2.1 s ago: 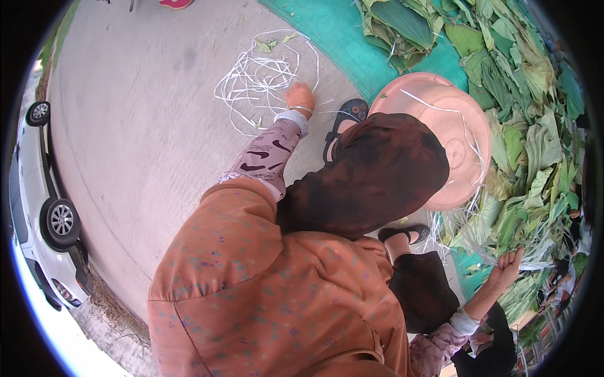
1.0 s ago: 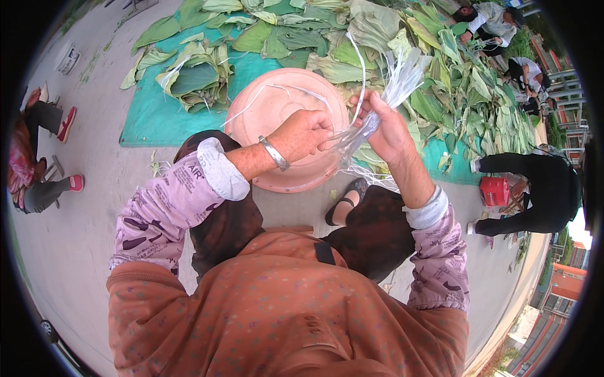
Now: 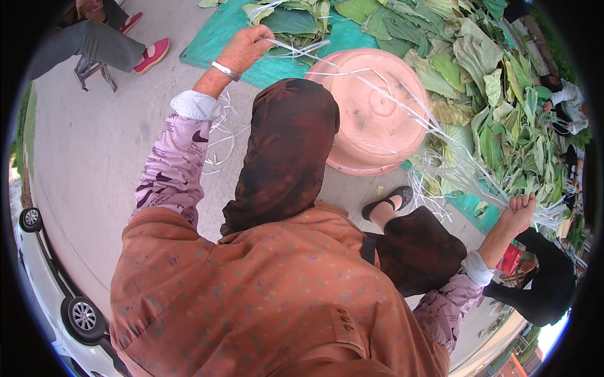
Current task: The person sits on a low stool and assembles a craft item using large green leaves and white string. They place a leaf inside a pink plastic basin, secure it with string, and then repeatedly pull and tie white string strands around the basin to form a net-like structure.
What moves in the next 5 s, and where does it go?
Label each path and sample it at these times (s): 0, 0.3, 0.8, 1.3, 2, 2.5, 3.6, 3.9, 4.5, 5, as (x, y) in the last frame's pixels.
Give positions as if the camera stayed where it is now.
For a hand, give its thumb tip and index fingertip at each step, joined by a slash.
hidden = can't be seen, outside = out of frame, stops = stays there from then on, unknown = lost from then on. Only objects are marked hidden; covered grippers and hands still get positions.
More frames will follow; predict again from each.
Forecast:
bundle of white plastic strings: (500, 200) (517, 223) (507, 199) (506, 193) (505, 191) (499, 171) (477, 147) (490, 173) (500, 250) (485, 222)
white plastic string strand: hidden hidden (259, 120) (258, 124) (255, 115) (350, 19) (478, 111) hidden hidden hidden
left hand: (272, 43)/(271, 43) (210, 89)/(207, 88) (251, 126)/(251, 124) (251, 128)/(251, 127) (257, 124)/(256, 123) (343, 21)/(350, 23) (476, 119)/(470, 119) (432, 173)/(431, 166) (342, 156)/(350, 144) (195, 89)/(196, 89)
right hand: (534, 196)/(531, 190) (541, 219)/(541, 212) (531, 186)/(529, 181) (526, 179)/(524, 173) (526, 176)/(523, 172) (515, 151)/(508, 147) (484, 130)/(474, 129) (522, 159)/(519, 160) (523, 282)/(522, 283) (514, 208)/(511, 207)

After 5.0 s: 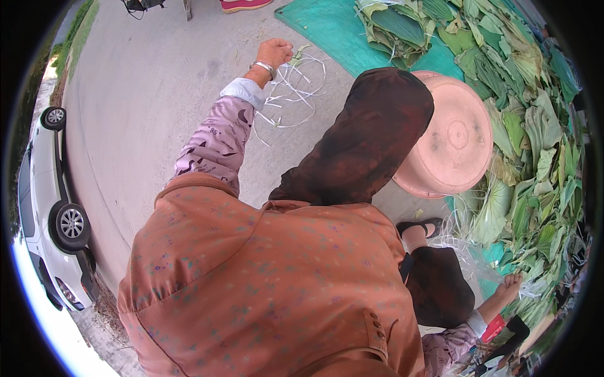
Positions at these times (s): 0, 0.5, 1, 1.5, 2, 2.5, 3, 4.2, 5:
bundle of white plastic strings: (495, 278) (503, 252) (502, 254) (502, 256) (519, 255) (549, 215) (539, 202) (530, 200) (528, 197)
white plastic string strand: hidden (295, 102) (303, 97) (283, 27) outside hidden (544, 177) (512, 159) (522, 111)
left hand: (291, 46)/(291, 47) (291, 105)/(291, 101) (301, 101)/(302, 101) (277, 25)/(281, 24) outside unknown
right hand: (523, 276)/(521, 274) (525, 237)/(521, 237) (524, 238)/(521, 236) (526, 244)/(523, 241) (540, 244)/(536, 238) (556, 201)/(557, 188) (545, 184)/(544, 179) (528, 186)/(530, 182) (534, 183)/(532, 179)

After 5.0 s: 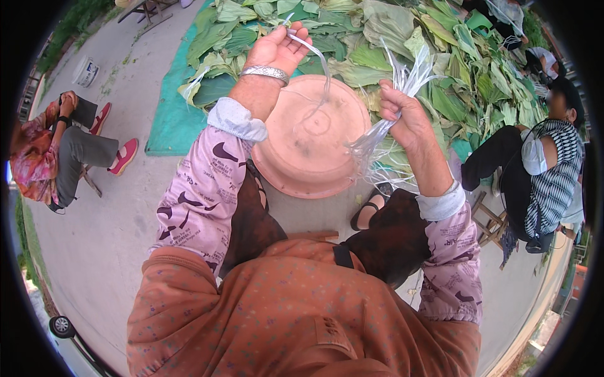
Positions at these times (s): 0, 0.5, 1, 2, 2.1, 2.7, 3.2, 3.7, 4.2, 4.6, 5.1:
bundle of white plastic strings: (396, 102) (371, 100) (428, 103) (505, 216) (498, 211) (452, 163) (446, 156) (441, 153) (411, 112) (399, 116) (409, 122)
white plastic string strand: (319, 55) (345, 76) (357, 128) (326, 149) hidden hidden hidden hidden hidden hidden hidden
white plastic string strand: hidden hidden hidden hidden hidden (185, 191) (199, 194) (170, 176) (321, 86) (372, 116) (364, 147)
left hand: (280, 25)/(290, 25) (326, 53)/(334, 54) (327, 112)/(330, 115) (272, 127)/(266, 128) (234, 95)/(233, 93) (175, 193)/(177, 193) (208, 200)/(207, 195) (170, 174)/(171, 175) (321, 95)/(319, 95) (376, 108)/(375, 104) (385, 136)/(379, 134)
right hand: (387, 87)/(383, 87) (372, 79)/(357, 80) (440, 81)/(432, 79) (540, 219)/(539, 211) (542, 225)/(541, 222) (464, 129)/(457, 129) (451, 118)/(445, 121) (446, 115)/(438, 116) (402, 104)/(389, 106) (389, 109)/(373, 101) (423, 89)/(415, 93)

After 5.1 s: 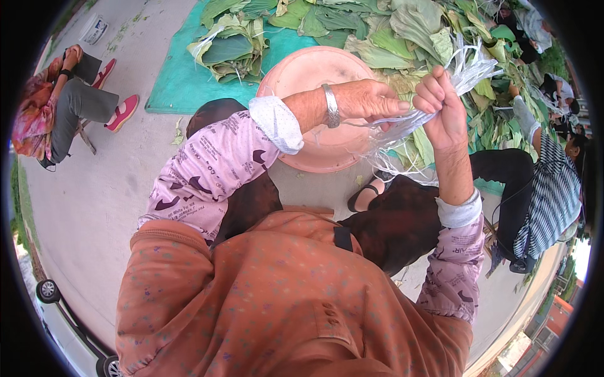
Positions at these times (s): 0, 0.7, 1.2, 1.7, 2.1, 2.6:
bundle of white plastic strings: (429, 104) (498, 178) (476, 148) (448, 127) (392, 78) (425, 84)
white plastic string strand: (377, 123) (245, 71) hidden hidden hidden hidden
white plastic string strand: (178, 169) (178, 169) (214, 137) (242, 102) (370, 57) hidden
left hand: (403, 112)/(395, 111) (193, 81)/(193, 81) (205, 140)/(205, 140) (252, 78)/(259, 84) (350, 64)/(350, 69) (377, 106)/(371, 123)
right hand: (449, 73)/(440, 75) (545, 199)/(545, 192) (504, 117)/(499, 116) (461, 89)/(455, 91) (391, 67)/(374, 71) (439, 65)/(426, 59)

